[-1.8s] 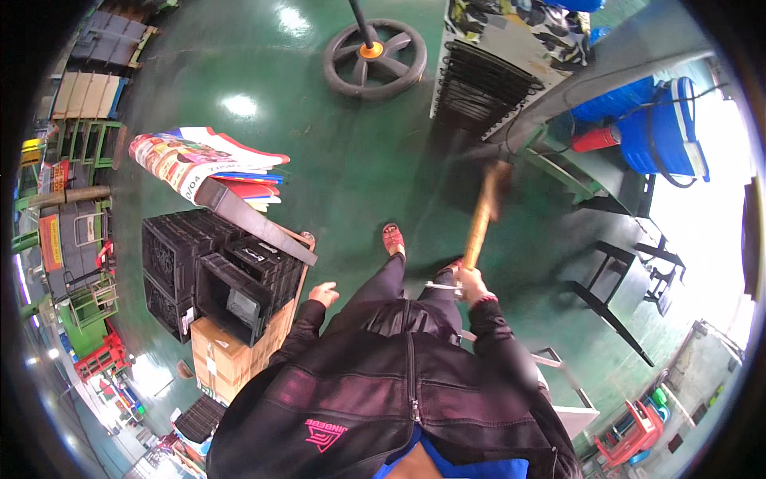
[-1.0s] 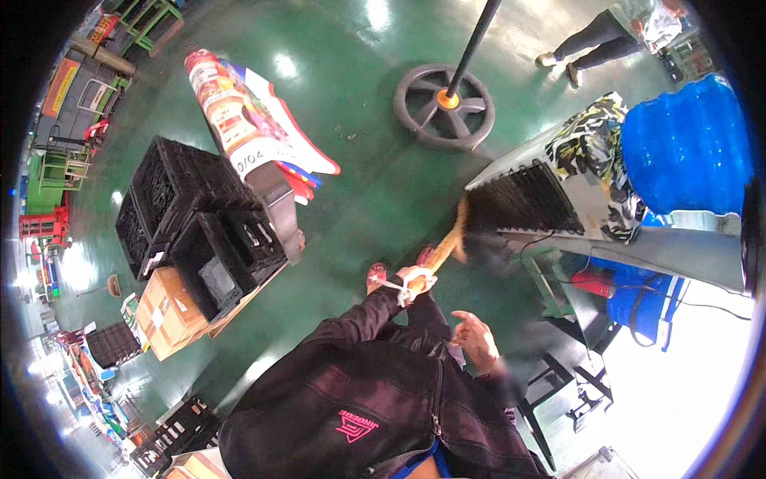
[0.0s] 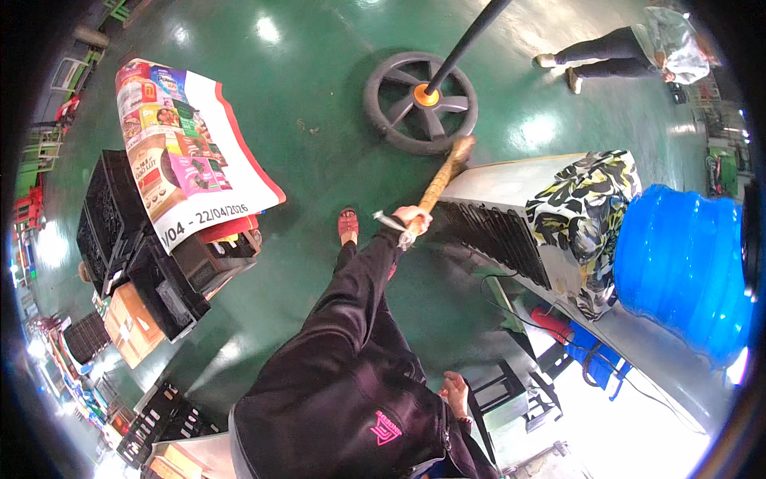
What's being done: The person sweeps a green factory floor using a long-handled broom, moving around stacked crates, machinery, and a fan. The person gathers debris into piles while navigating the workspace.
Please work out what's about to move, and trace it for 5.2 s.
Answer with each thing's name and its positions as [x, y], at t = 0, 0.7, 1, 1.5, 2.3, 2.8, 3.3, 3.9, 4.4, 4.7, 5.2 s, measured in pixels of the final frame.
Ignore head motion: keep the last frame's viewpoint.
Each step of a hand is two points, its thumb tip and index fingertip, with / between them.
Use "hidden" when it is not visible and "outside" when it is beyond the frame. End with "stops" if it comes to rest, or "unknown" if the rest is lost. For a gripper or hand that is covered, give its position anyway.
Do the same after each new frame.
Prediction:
straw broom with yellow handle: [438, 186] [373, 243] [341, 204] [291, 154] [290, 255] [294, 72] [258, 178] [264, 17] [218, 119] [262, 43] [232, 37]
left hand: [428, 215]/[426, 219] [345, 305]/[352, 284] [327, 223]/[328, 227] [297, 217]/[294, 193] [306, 258]/[305, 267] [317, 96]/[319, 94] [271, 171]/[273, 173] [281, 33]/[277, 36] [247, 111]/[243, 116] [295, 50]/[293, 52] [244, 59]/[242, 64]
right hand: [447, 381]/[446, 374] [455, 312]/[452, 305] [469, 327]/[466, 320] [457, 304]/[453, 299] [450, 166]/[442, 163] [483, 156]/[476, 153] [483, 146]/[476, 143] [429, 104]/[423, 103] [425, 95]/[420, 96] [422, 70]/[418, 71] [398, 36]/[396, 40]

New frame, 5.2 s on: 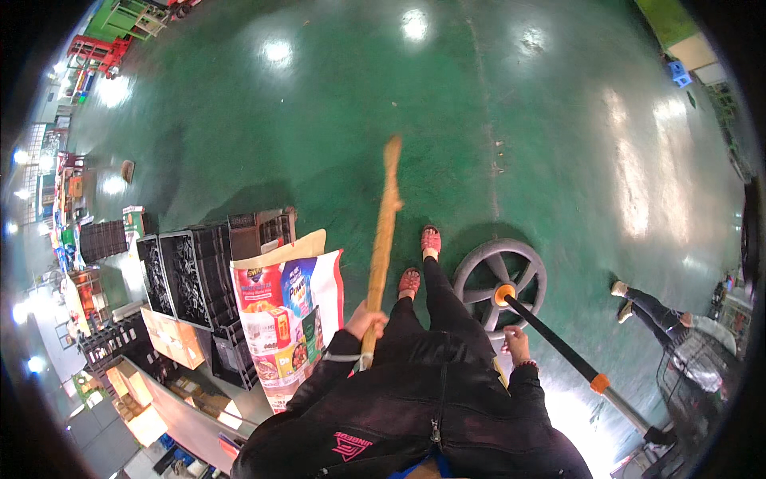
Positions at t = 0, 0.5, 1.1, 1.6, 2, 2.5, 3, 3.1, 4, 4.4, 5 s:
straw broom with yellow handle: [383, 239] [425, 232] [345, 294] [343, 245] [280, 117] [200, 184] [245, 130] [251, 122] [193, 181] [185, 142] [198, 166]
left hand: [385, 317]/[381, 308] [427, 277]/[429, 274] [383, 337]/[377, 329] [364, 237]/[368, 239] [289, 140]/[292, 141] [241, 180]/[241, 184] [265, 144]/[273, 148] [275, 136]/[277, 143] [215, 167]/[214, 168] [202, 130]/[202, 133] [192, 146]/[192, 143]
right hand: [508, 335]/[505, 330] [514, 307]/[511, 303] [511, 217]/[507, 215] [503, 155]/[498, 153] [461, 107]/[457, 108] [443, 97]/[443, 100] [379, 61]/[379, 62] [374, 63]/[374, 64] [291, 46]/[290, 49] [289, 17]/[289, 19] [256, 36]/[256, 38]

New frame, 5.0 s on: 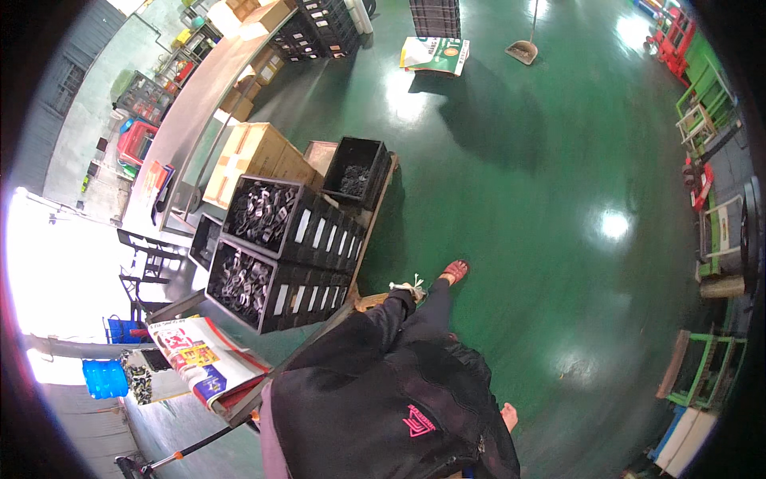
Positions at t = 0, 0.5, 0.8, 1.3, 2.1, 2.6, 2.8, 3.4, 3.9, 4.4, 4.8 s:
straw broom with yellow handle: [376, 301] [430, 207] [447, 195] [506, 207] [407, 128] [502, 152] [495, 126] [355, 83] [444, 87] [500, 85] [445, 61]
left hand: [419, 283]/[420, 286] [474, 226]/[476, 230] [483, 240]/[478, 240] [482, 220]/[478, 220] [427, 150]/[427, 151] [506, 178]/[501, 179] [484, 142]/[478, 145] [367, 98]/[365, 99] [435, 107]/[431, 103] [463, 83]/[462, 86] [432, 71]/[430, 73]
right hand: [504, 407]/[505, 402] [504, 397]/[506, 391] [503, 388]/[506, 382] [529, 348]/[529, 342] [538, 380]/[538, 383] [555, 288]/[553, 284] [566, 253]/[564, 251] [549, 162]/[546, 160] [523, 170]/[523, 170] [519, 185]/[518, 185] [522, 205]/[521, 204]

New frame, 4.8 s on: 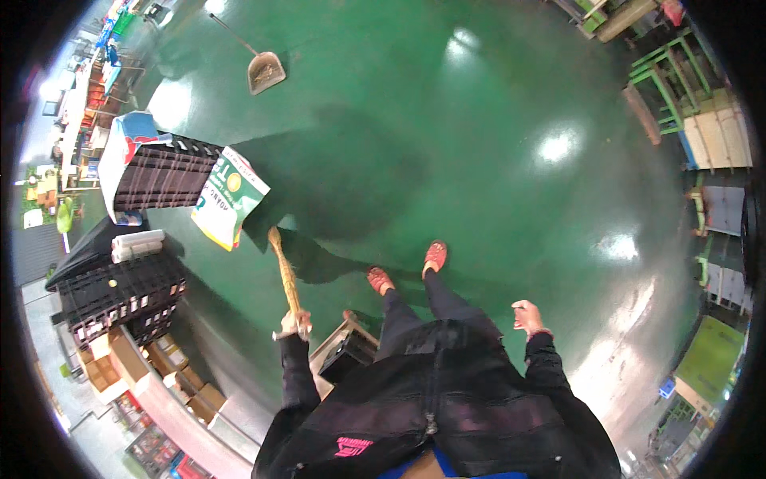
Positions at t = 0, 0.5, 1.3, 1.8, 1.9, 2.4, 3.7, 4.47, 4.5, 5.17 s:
straw broom with yellow handle: [288, 278] [460, 218] [342, 133] [375, 68] [423, 65] [586, 119] [655, 206] [510, 9] [509, 8] [634, 119]
left hand: [305, 312]/[307, 312] [461, 272]/[456, 262] [366, 173]/[364, 172] [391, 97]/[394, 104] [439, 92]/[443, 108] [569, 123]/[565, 123] [643, 191]/[641, 196] [509, 19]/[512, 23] [510, 19]/[513, 22] [629, 131]/[628, 131]
right hand: [518, 310]/[515, 307] [531, 328]/[528, 323] [540, 277]/[537, 274] [572, 245]/[569, 242] [566, 243]/[564, 240] [576, 251]/[572, 249] [531, 275]/[529, 273] [620, 193]/[618, 191] [621, 194]/[618, 192] [633, 203]/[630, 202]

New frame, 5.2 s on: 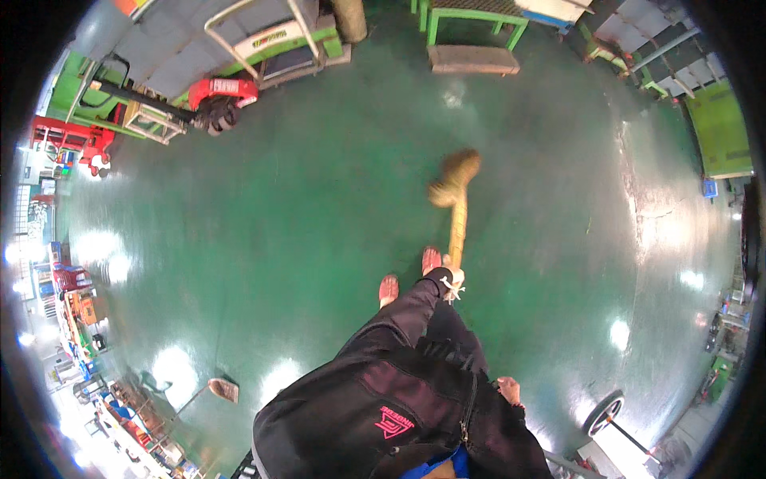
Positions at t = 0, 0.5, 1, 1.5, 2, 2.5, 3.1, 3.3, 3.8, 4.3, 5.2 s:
straw broom with yellow handle: [458, 222] [435, 192] [238, 273] [215, 190] [310, 113] [424, 64] [365, 3] [376, 24] [430, 36] [404, 31] [518, 47]
left hand: [460, 271]/[461, 265] [409, 233]/[403, 238] [277, 278]/[277, 283] [243, 191]/[239, 195] [337, 149]/[324, 142] [394, 78]/[405, 83] [351, 26]/[348, 23] [366, 41]/[369, 51] [379, 30]/[381, 35] [412, 31]/[409, 35] [472, 42]/[477, 43]
right hand: [503, 381]/[501, 378] [527, 283]/[524, 279] [474, 211]/[481, 216] [454, 151]/[453, 151] [459, 204]/[456, 205] [496, 193]/[493, 189] [477, 174]/[476, 173] [485, 166]/[485, 166] [457, 124]/[457, 125] [449, 151]/[446, 151] [483, 187]/[484, 186]

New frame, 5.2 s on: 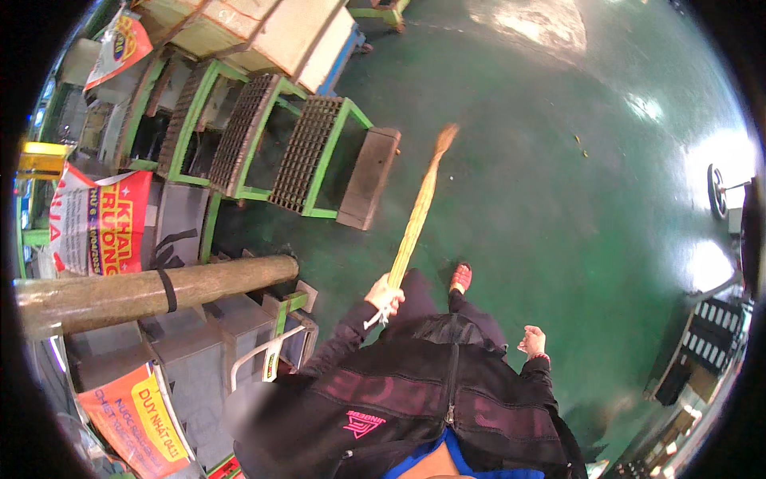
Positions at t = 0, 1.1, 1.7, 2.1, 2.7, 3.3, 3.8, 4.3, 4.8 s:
straw broom with yellow handle: [418, 218] [328, 219] [351, 159] [342, 168] [346, 162] [302, 166] [343, 175] [328, 166] [348, 130]
left hand: [403, 297]/[399, 277] [322, 302]/[311, 279] [382, 179]/[378, 179] [385, 203]/[366, 201] [387, 196]/[367, 193] [340, 179]/[333, 181] [363, 219]/[346, 210] [362, 188]/[353, 188] [370, 181]/[361, 178]
right hand: [527, 333]/[526, 328] [480, 201]/[476, 197] [540, 189]/[537, 188] [499, 190]/[498, 188] [467, 211]/[478, 193] [450, 205]/[454, 174] [463, 211]/[465, 183] [502, 166]/[502, 168] [504, 175]/[501, 175]

